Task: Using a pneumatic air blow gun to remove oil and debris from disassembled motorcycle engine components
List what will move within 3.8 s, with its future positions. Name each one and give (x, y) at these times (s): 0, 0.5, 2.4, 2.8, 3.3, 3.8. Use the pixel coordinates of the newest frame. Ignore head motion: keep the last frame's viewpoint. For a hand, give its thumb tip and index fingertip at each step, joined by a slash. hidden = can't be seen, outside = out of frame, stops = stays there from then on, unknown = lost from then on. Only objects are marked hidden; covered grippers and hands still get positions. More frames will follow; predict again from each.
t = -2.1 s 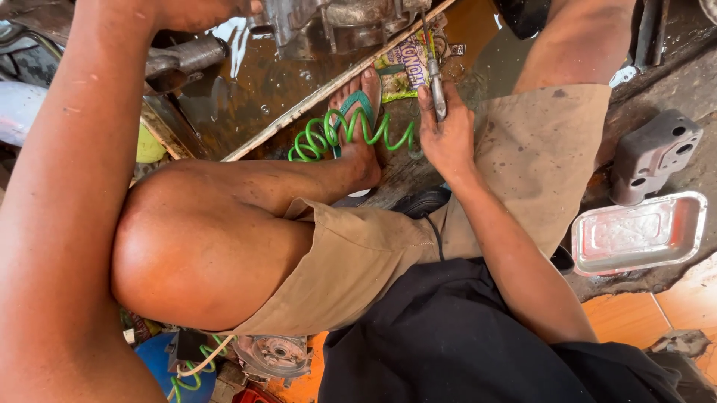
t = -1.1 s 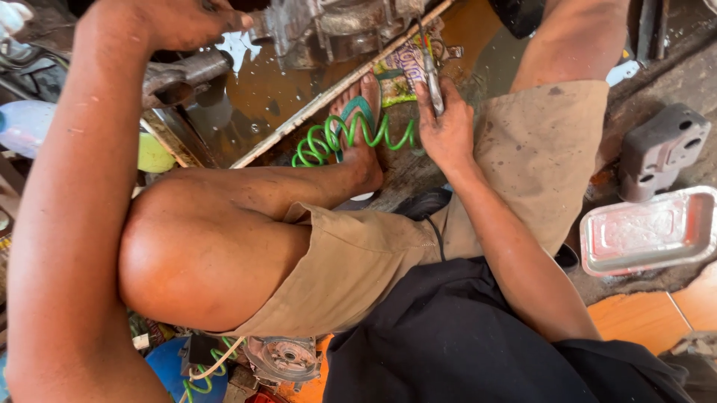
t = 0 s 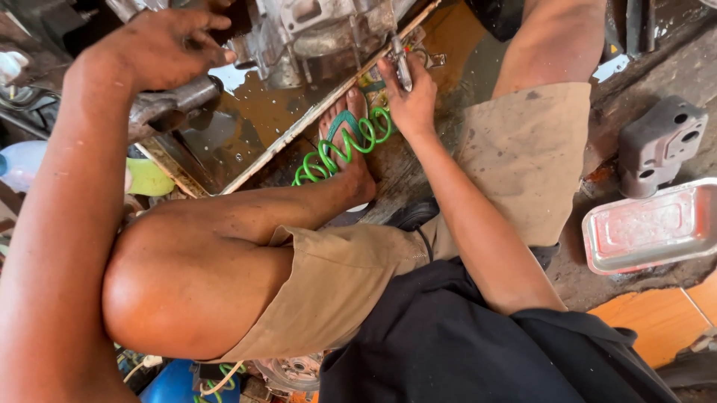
metal air blow gun with green coiled hose: (401, 63) (404, 64) (408, 119) (412, 108) (415, 108) (415, 123)
grey aluminium engine crankcase: (327, 34) (330, 14) (334, 19) (347, 18) (362, 17) (364, 19)
left hand: (229, 56)/(222, 23) (222, 55)/(222, 21) (255, 50)/(253, 12) unknown
right hand: (381, 61)/(394, 65) (388, 66)/(394, 70) (384, 126)/(392, 138) (406, 116)/(397, 131) (410, 117)/(402, 131) (404, 119)/(399, 136)

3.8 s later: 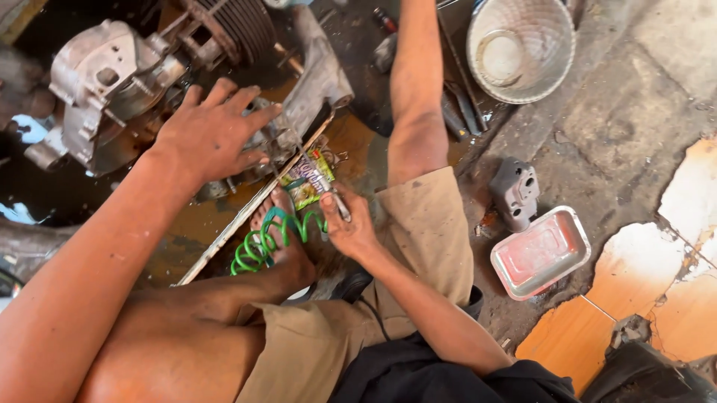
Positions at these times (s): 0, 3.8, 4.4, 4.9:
metal air blow gun with green coiled hose: (334, 197) (288, 188) (308, 170) (306, 144)
grey aluminium engine crankcase: (274, 129) hidden (260, 112) (258, 119)
right hand: (325, 196)/(324, 211) (276, 193)/(287, 200) (304, 178)/(312, 183) (302, 145)/(306, 171)

